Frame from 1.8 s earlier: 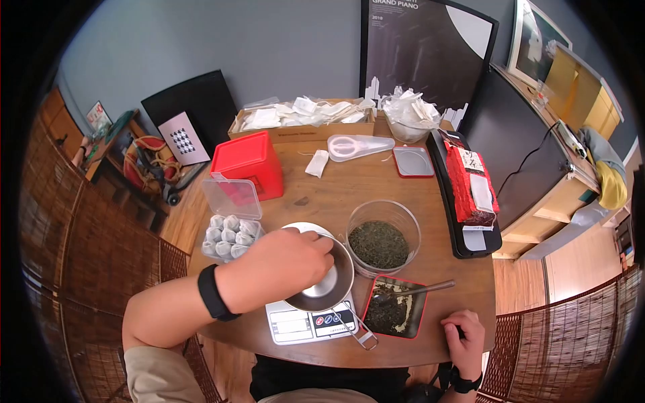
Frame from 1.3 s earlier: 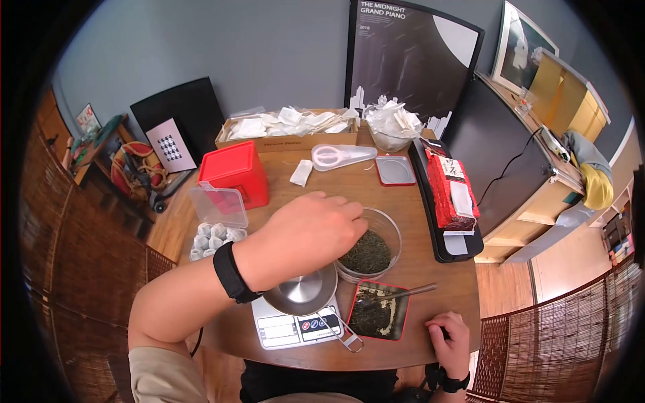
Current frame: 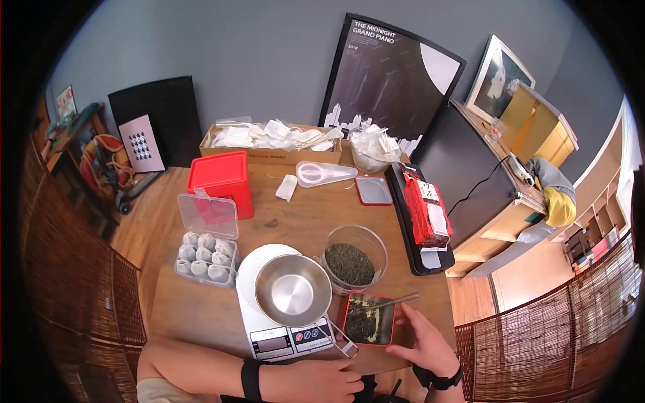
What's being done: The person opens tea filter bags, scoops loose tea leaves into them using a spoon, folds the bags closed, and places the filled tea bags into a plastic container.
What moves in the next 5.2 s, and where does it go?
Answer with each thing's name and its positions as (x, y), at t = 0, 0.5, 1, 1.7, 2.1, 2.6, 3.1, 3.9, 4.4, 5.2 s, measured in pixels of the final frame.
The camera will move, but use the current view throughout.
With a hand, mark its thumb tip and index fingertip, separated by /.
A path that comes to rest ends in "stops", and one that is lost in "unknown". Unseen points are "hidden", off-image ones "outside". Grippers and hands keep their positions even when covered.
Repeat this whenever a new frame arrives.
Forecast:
red square tea tin: (369, 319) (362, 310) (356, 301) stops
long dark spoon: (386, 303) (386, 303) (386, 303) (386, 303) (366, 275) (370, 287) stops
left hand: (337, 400)/(336, 395) (337, 397)/(345, 389) (335, 394)/(341, 388) (339, 391)/(347, 383) (343, 388)/(351, 380) (344, 386)/(355, 375) (347, 385)/(357, 373) stops
right hand: (388, 348)/(401, 304) (373, 337)/(387, 292) (396, 307)/(403, 283) (385, 268)/(390, 244) (377, 272)/(384, 263) (375, 283)/(396, 281) (371, 302)/(392, 289) (369, 305)/(387, 294) (371, 300)/(379, 291) (375, 296)/(382, 288)

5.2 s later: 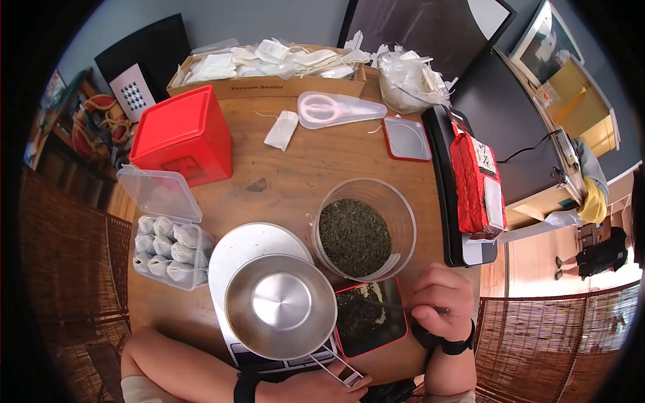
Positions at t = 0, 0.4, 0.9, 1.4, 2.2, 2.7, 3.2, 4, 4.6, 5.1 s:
long dark spoon: (396, 306) (390, 308) (393, 312) (395, 311) (402, 307) hidden hidden (409, 306) stops
steel cup with wire handle: (281, 306) (281, 306) (281, 306) (281, 306) (281, 306) (281, 306) (281, 306) (281, 306) (288, 322) (286, 318)
right hand: (399, 316)/(410, 304) (395, 312)/(408, 305) (397, 316)/(411, 309) (402, 313)/(417, 307) (410, 301)/(429, 304) unknown

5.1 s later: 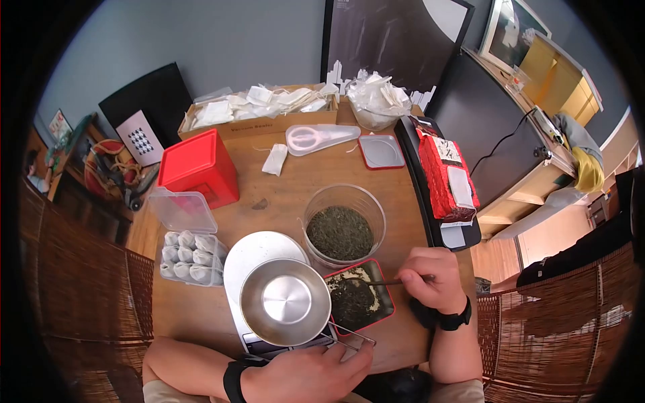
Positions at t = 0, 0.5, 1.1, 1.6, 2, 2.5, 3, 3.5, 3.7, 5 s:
steel cup with wire handle: (285, 301) (279, 291) (255, 256) stops
left hand: (341, 369)/(364, 355) (326, 365)/(349, 354) (288, 350)/(298, 341) (238, 352)/(213, 355) unknown
right hand: (401, 273)/(402, 278) (400, 271)/(410, 276) (403, 266)/(415, 274) (400, 267)/(412, 274) (400, 265)/(404, 272) (400, 266)/(405, 272) (399, 266)/(406, 273) stops

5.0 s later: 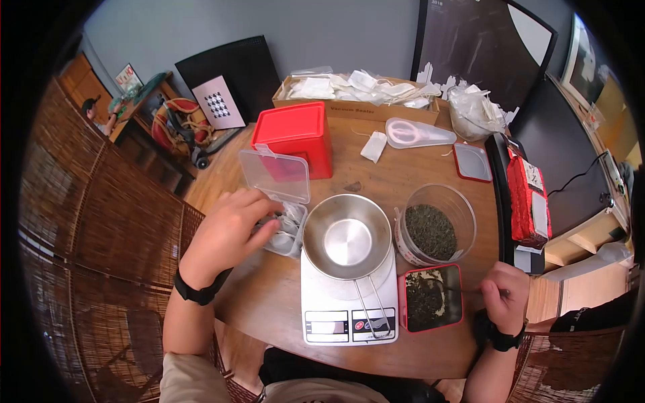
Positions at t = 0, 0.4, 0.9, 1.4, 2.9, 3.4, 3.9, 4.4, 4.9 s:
filled white tea bag: (289, 226) (289, 225) (281, 201) (323, 155) (404, 146) (405, 150) stops
left hand: (273, 227)/(274, 213) (274, 225)/(274, 218) (258, 190)/(255, 178) (310, 129)/(317, 117) (403, 127)/(397, 127) (399, 128)/(396, 129) (419, 113)/(412, 107) (268, 222)/(263, 213) (280, 229)/(279, 219)

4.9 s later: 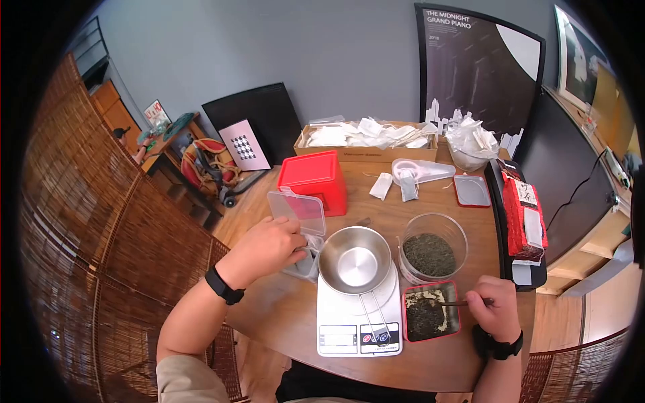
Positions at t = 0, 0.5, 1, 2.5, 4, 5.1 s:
left hand: (300, 255)/(299, 247) (290, 254)/(290, 246) (288, 246)/(286, 241) (286, 238)/(289, 233) (287, 261)/(279, 254) (283, 265)/(287, 256)

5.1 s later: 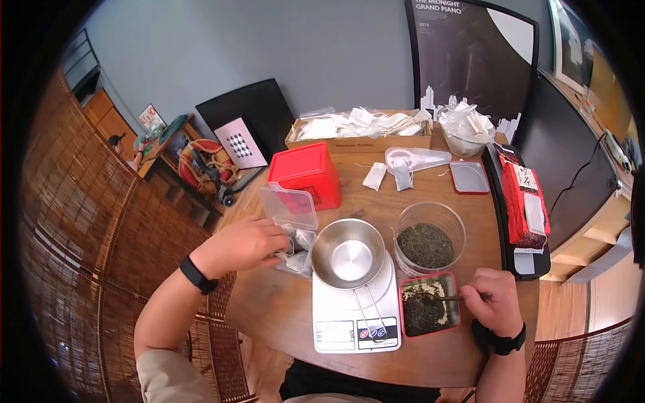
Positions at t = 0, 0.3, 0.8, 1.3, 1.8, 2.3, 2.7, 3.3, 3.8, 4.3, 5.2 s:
left hand: (276, 261)/(279, 253) (272, 265)/(278, 256) (287, 271)/(290, 263) (288, 274)/(288, 271) (283, 271)/(290, 269) (285, 271)/(288, 272) (287, 267)/(291, 268) (292, 249)/(295, 248) (293, 261)/(294, 252) (293, 255)/(292, 247) (293, 256)/(295, 238)

